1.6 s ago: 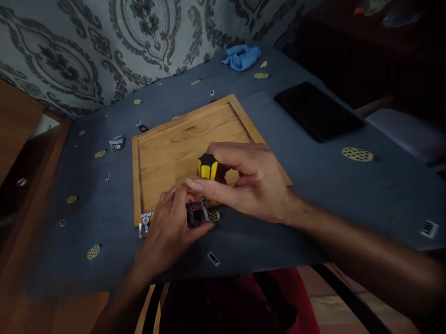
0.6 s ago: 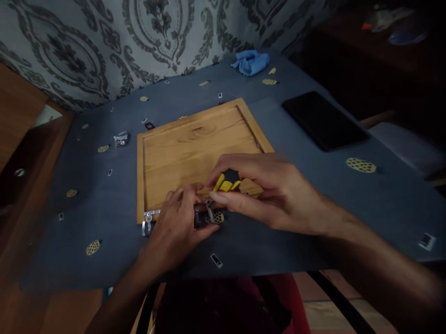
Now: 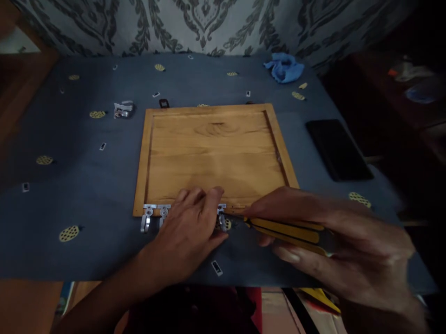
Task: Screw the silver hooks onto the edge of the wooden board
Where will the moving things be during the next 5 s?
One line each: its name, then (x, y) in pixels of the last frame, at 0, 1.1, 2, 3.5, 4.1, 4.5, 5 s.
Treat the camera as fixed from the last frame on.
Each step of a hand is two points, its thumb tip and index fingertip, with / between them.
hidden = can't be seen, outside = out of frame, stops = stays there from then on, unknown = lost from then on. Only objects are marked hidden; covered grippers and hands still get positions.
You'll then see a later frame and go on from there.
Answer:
yellow and black screwdriver: (279, 230) (262, 220) (291, 218) (323, 222) (283, 221) (276, 215) (373, 210)
right hand: (268, 243)/(256, 218) (240, 225)/(249, 217) (268, 218)/(277, 214) (293, 222)/(305, 235) (258, 228)/(270, 223) (262, 236)/(283, 242) (316, 213)/(339, 236)

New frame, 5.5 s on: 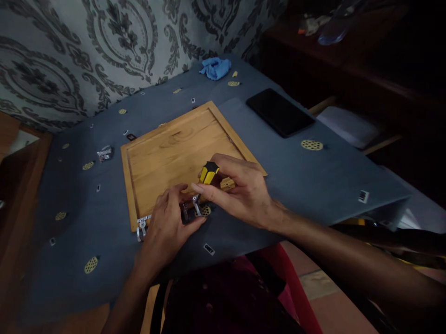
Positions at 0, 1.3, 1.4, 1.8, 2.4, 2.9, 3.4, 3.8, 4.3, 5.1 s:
yellow and black screwdriver: (206, 175) (208, 171) (206, 175) (200, 179) (186, 190) (221, 159) (202, 178) (192, 185) (189, 193) (206, 178)
left hand: (198, 213)/(189, 190) (197, 213)/(189, 189) (197, 213)/(189, 189) (198, 212)/(190, 189) (199, 212)/(188, 199) (198, 214)/(190, 188) (199, 213)/(189, 189) (199, 212)/(190, 189) (199, 211)/(191, 195) (199, 213)/(189, 190)
right hand: (192, 184)/(211, 190) (187, 182)/(216, 185) (186, 186)/(216, 188) (185, 191)/(208, 191) (183, 202)/(196, 203) (196, 174)/(218, 183) (189, 190)/(208, 194) (182, 200)/(188, 195) (176, 201)/(201, 201) (191, 187)/(205, 191)

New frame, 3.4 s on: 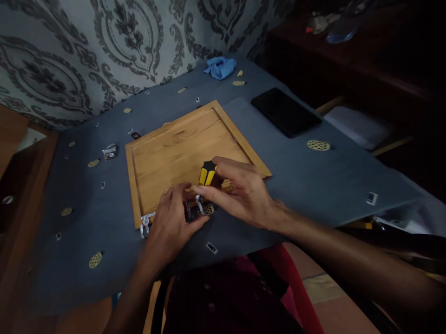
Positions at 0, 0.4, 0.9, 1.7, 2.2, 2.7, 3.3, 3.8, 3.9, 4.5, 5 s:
yellow and black screwdriver: (206, 176) (196, 183) (194, 191) (210, 176) (198, 184) (196, 191) (214, 178) (204, 184) (200, 187) (191, 191) (228, 168)
left hand: (202, 212)/(193, 188) (202, 211)/(194, 187) (202, 210)/(194, 193) (202, 211)/(193, 189) (202, 210)/(193, 188) (202, 209)/(193, 192) (202, 211)/(193, 189) (201, 210)/(193, 189) (201, 209)/(193, 189) (202, 210)/(193, 198) (202, 212)/(192, 186)
right hand: (193, 188)/(212, 192) (186, 198)/(193, 193) (180, 199)/(205, 199) (196, 184)/(209, 190) (188, 199)/(195, 193) (182, 196)/(204, 199) (198, 187)/(208, 189) (190, 193)/(208, 196) (188, 197)/(204, 197) (184, 199)/(201, 200) (206, 180)/(217, 185)

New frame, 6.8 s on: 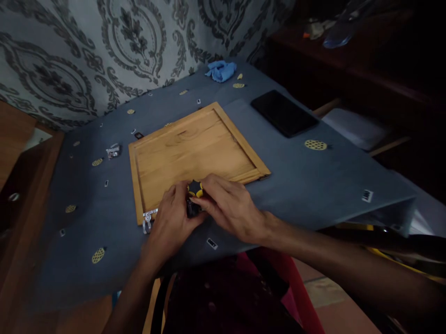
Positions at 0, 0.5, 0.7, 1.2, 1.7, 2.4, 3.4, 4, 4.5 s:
yellow and black screwdriver: (196, 190) (222, 161) (223, 164) (221, 169) (218, 173) (217, 173) (223, 171) (224, 171) (210, 177)
left hand: (202, 206)/(194, 187) (203, 210)/(195, 186) (205, 212)/(196, 185) (184, 207)/(184, 198) (221, 277)/(235, 268) (196, 217)/(187, 185) (208, 212)/(195, 181) stops
right hand: (192, 197)/(193, 195) (211, 172)/(215, 177) (213, 174)/(216, 178) (208, 178)/(210, 178) (205, 180)/(203, 175) (206, 180)/(203, 175) (210, 180)/(206, 175) (210, 181)/(207, 178) (199, 187)/(204, 188)

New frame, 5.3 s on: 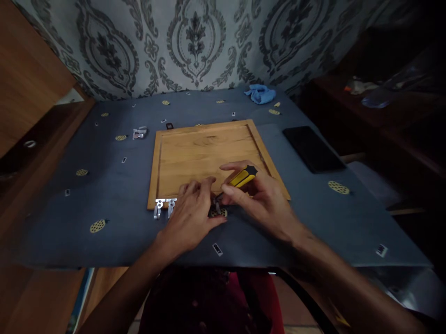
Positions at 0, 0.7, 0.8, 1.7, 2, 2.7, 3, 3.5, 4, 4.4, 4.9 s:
right hand: (220, 187)/(219, 173) (229, 181)/(228, 185) (230, 181)/(228, 187) (221, 185)/(224, 188) (215, 185)/(228, 190) (222, 186)/(224, 187) (216, 184)/(225, 187) (220, 185)/(229, 190) (232, 180)/(234, 182) (226, 183)/(228, 183) (225, 191)/(231, 195)

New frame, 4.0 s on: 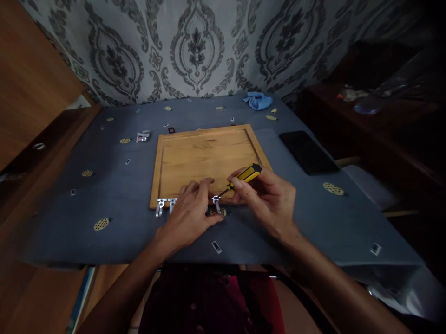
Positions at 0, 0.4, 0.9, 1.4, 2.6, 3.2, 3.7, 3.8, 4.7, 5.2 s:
yellow and black screwdriver: (242, 177) (237, 179) (236, 179) (231, 182) (249, 173) (246, 178) (249, 181) (249, 181) (250, 182) (254, 167)
left hand: (219, 214)/(214, 183) (219, 213)/(215, 183) (220, 214)/(217, 183) (220, 212)/(218, 186) (195, 207)/(192, 177) (217, 219)/(216, 190) (215, 220)/(211, 179) (210, 220)/(208, 178) (221, 219)/(219, 182) unknown
right hand: (230, 179)/(231, 181) (224, 181)/(226, 182) (222, 188)/(229, 193) (215, 185)/(229, 195) (235, 171)/(240, 182) (232, 177)/(237, 184) (233, 181)/(240, 182) (233, 181)/(240, 182) (235, 182)/(241, 184) (250, 163)/(246, 164)

